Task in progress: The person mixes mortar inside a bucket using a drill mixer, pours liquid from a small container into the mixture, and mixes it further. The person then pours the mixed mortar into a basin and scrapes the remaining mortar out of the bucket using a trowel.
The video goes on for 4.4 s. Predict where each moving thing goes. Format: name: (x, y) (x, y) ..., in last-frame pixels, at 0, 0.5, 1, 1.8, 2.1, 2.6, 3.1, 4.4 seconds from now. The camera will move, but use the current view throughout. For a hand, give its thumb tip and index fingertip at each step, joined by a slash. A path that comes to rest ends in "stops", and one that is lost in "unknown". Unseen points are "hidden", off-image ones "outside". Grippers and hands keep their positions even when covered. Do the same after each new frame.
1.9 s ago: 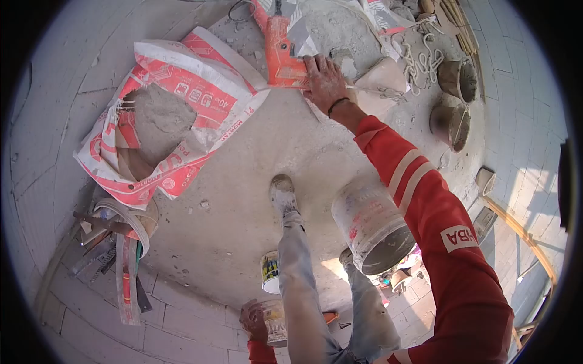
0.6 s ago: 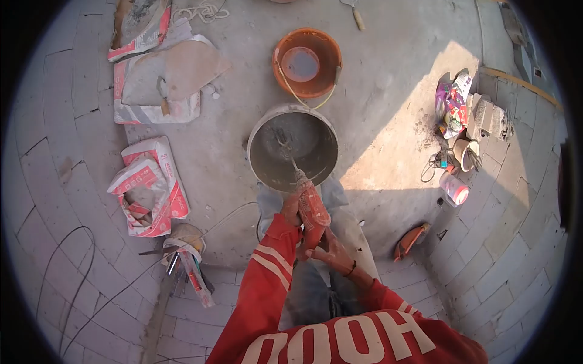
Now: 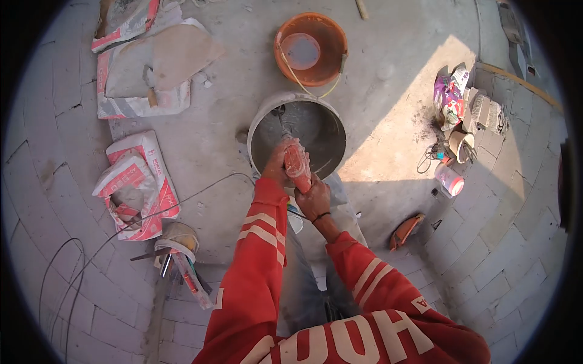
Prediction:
red drill mixer with metal paddle: (295, 161) (306, 154) (327, 162) (315, 172) (313, 173) (312, 166) (303, 157) (295, 170)
left hand: (293, 141)/(294, 145) (301, 133)/(304, 137) (326, 144)/(325, 149) (307, 159)/(315, 157) (305, 157)/(313, 158) (305, 149)/(311, 150) (293, 137)/(300, 137) (286, 150)/(291, 153)
right hand: (297, 189)/(304, 181) (311, 180)/(317, 172) (326, 189)/(330, 182) (314, 198)/(319, 193) (312, 198)/(318, 194) (311, 194)/(317, 187) (302, 182)/(308, 175) (300, 195)/(302, 187)

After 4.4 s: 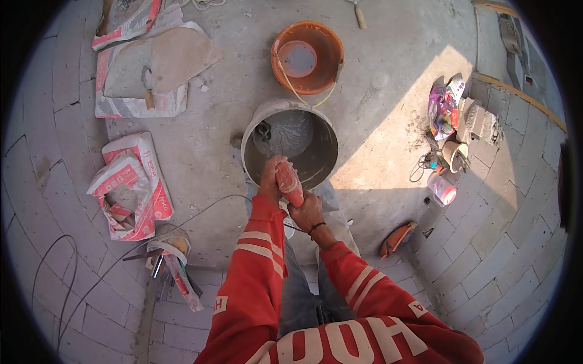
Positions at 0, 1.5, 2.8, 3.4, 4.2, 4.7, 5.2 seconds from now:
red drill mixer with metal paddle: (287, 177) (299, 157) (311, 163) (302, 161) (288, 162) (279, 166) (275, 174)
left hand: (279, 158)/(283, 160) (288, 138)/(294, 139) (303, 145)/(311, 146) (296, 141)/(302, 142) (279, 143)/(286, 142) (269, 145)/(280, 146) (263, 157)/(272, 154)
right hand: (291, 202)/(293, 195) (302, 181)/(309, 178) (311, 189)/(316, 183) (302, 189)/(309, 183) (291, 190)/(298, 184) (284, 195)/(292, 186) (282, 202)/(288, 191)

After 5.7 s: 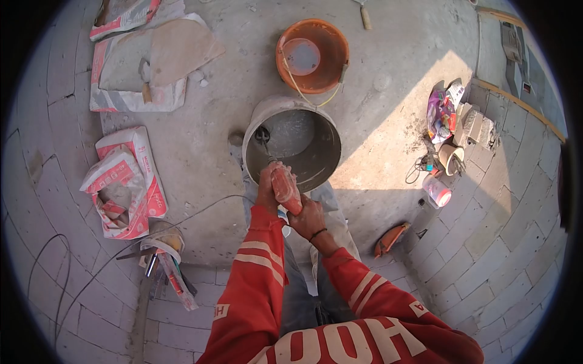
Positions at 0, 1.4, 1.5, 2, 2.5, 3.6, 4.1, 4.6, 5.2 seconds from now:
red drill mixer with metal paddle: (283, 184) (295, 161) (298, 155) (325, 155) (323, 165) (305, 164) (288, 163) (286, 173) (299, 181)
left hand: (276, 163)/(280, 165) (285, 139)/(293, 142) (288, 131)/(295, 135) (318, 130)/(318, 133) (318, 143)/(321, 148) (299, 143)/(306, 146) (279, 144)/(288, 145) (276, 151)/(283, 152) (291, 160)/(295, 163)
right hand: (288, 209)/(295, 202) (307, 185)/(312, 178) (310, 179)/(315, 173) (327, 178)/(331, 173) (323, 191)/(327, 185) (301, 192)/(309, 188) (289, 194)/(296, 186) (291, 200)/(296, 191) (308, 205)/(313, 200)

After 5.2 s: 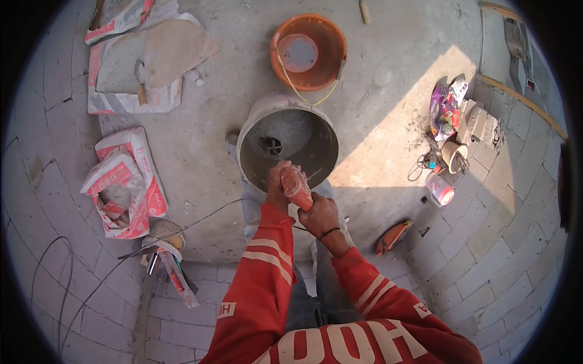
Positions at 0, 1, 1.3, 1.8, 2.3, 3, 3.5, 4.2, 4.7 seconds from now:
red drill mixer with metal paddle: (293, 183) (310, 159) (299, 157) (288, 170) (289, 171) (325, 158) (317, 173) (306, 173) (327, 168)
left hand: (285, 161)/(290, 164) (300, 133)/(308, 137) (288, 132)/(296, 135) (279, 146)/(284, 151) (278, 149)/(285, 150) (321, 130)/(324, 135) (315, 148)/(318, 154) (295, 148)/(298, 153) (326, 142)/(327, 147)
right hand: (302, 208)/(308, 202) (313, 186)/(319, 183) (303, 184)/(309, 180) (295, 195)/(299, 185) (298, 196)/(302, 189) (324, 183)/(329, 178) (316, 200)/(321, 194) (309, 199)/(312, 194) (325, 193)/(328, 188)

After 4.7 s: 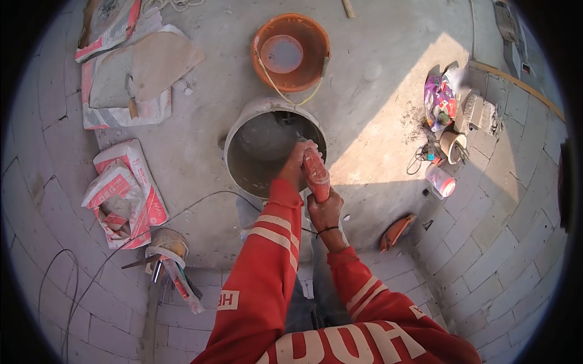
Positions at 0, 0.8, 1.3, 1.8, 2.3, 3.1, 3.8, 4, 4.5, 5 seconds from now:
red drill mixer with metal paddle: (314, 168) (305, 182) (307, 177) (309, 172) (306, 177) (305, 175) (304, 176) (301, 175) (303, 173) (281, 172)
left hand: (311, 142)/(314, 147) (303, 159)/(305, 162) (303, 154)/(307, 157) (301, 147)/(307, 150) (298, 153)/(303, 157) (297, 151)/(301, 155) (297, 150)/(300, 154) (294, 150)/(298, 154) (295, 147)/(300, 151) (269, 149)/(276, 152)
right hand: (312, 194)/(317, 189) (303, 211)/(307, 205) (305, 205)/(308, 200) (309, 198)/(312, 191) (308, 204)/(312, 199) (308, 201)/(311, 197) (302, 202)/(306, 199) (300, 203)/(304, 196) (301, 200)/(305, 195) (285, 199)/(290, 193)

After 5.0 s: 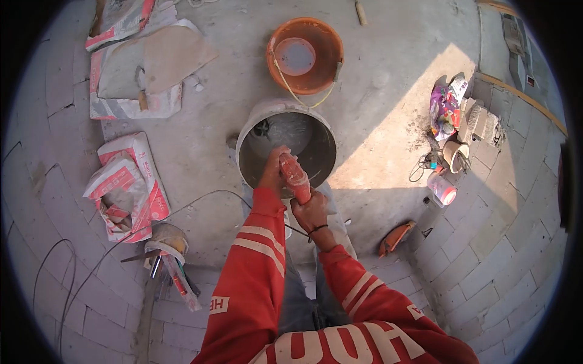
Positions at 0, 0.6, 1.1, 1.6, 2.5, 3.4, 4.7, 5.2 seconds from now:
red drill mixer with metal paddle: (292, 172) (311, 178) (303, 166) (296, 176) (297, 176) (312, 181) (322, 173) (281, 170)
left hand: (282, 149)/(288, 152) (302, 151)/(305, 155) (294, 142)/(298, 145) (284, 151)/(289, 155) (287, 153)/(292, 157) (307, 157)/(312, 163) (313, 147)/(318, 149) (271, 146)/(279, 149)
right hand: (295, 199)/(299, 194) (310, 203)/(314, 197) (302, 193)/(307, 187) (296, 202)/(301, 195) (301, 203)/(305, 197) (313, 209)/(317, 203) (317, 199)/(322, 193) (282, 199)/(289, 194)

